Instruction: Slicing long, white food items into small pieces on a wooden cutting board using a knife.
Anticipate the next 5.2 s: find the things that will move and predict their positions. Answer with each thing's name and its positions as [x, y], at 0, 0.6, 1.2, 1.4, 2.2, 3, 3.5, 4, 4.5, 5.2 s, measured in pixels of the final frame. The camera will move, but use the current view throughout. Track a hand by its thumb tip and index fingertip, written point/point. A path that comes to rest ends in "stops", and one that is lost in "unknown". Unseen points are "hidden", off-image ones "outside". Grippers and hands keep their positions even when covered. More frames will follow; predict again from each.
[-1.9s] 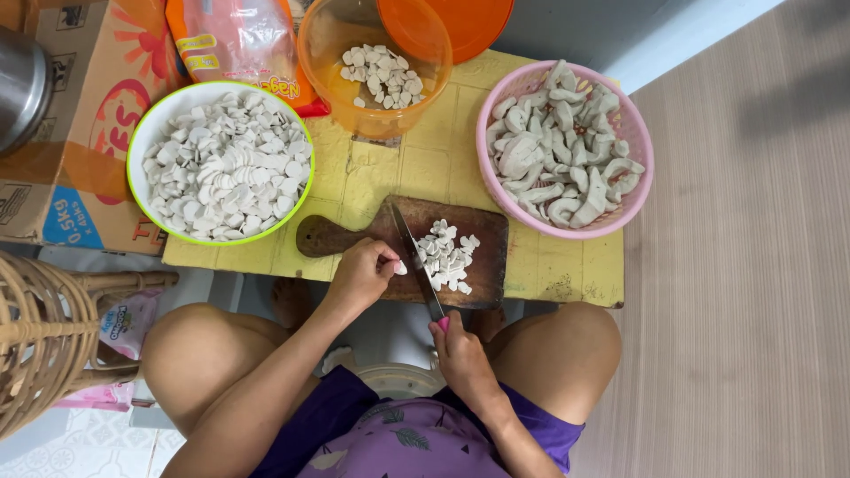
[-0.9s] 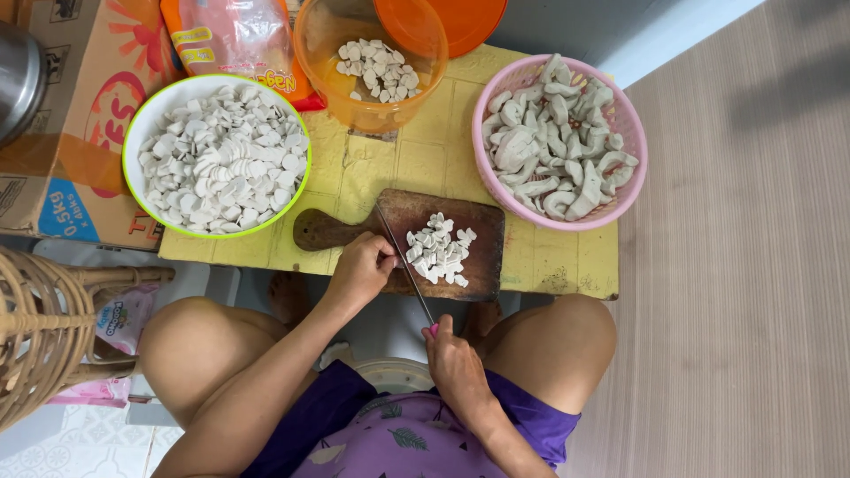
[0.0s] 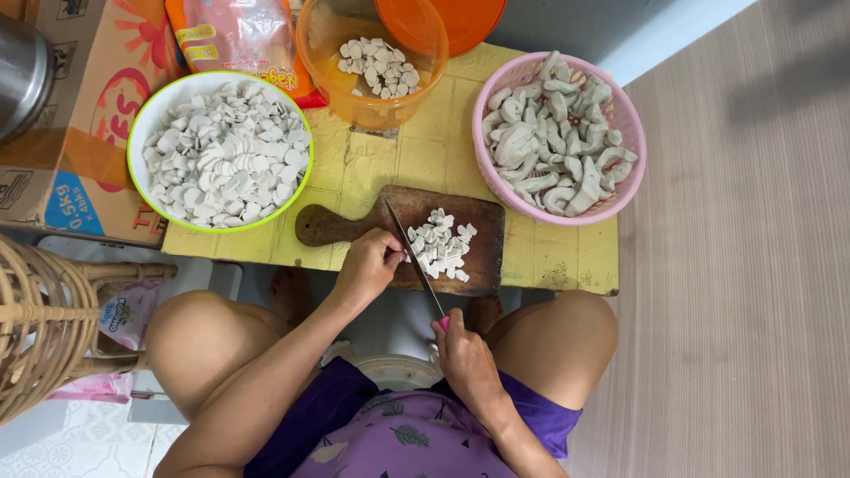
knife with pink handle: [421, 271] [416, 270] [423, 269] [420, 268] [422, 264] [417, 265] [421, 262] [417, 267] [416, 268] [447, 275]
left hand: [401, 254]/[397, 255] [400, 255]/[398, 255] [403, 253]/[402, 254] [404, 254]/[402, 255] [402, 254]/[402, 258] [401, 253]/[402, 254] [404, 257]/[403, 254] [401, 256]/[399, 255] [401, 254]/[400, 255] [428, 197]/[428, 195]
right hand: [434, 327]/[447, 334] [428, 323]/[439, 330] [436, 323]/[448, 331] [436, 326]/[448, 333] [434, 318]/[447, 329] [428, 320]/[440, 327] [432, 312]/[442, 319] [430, 323]/[443, 329] [428, 324]/[439, 331] [454, 321]/[466, 339]

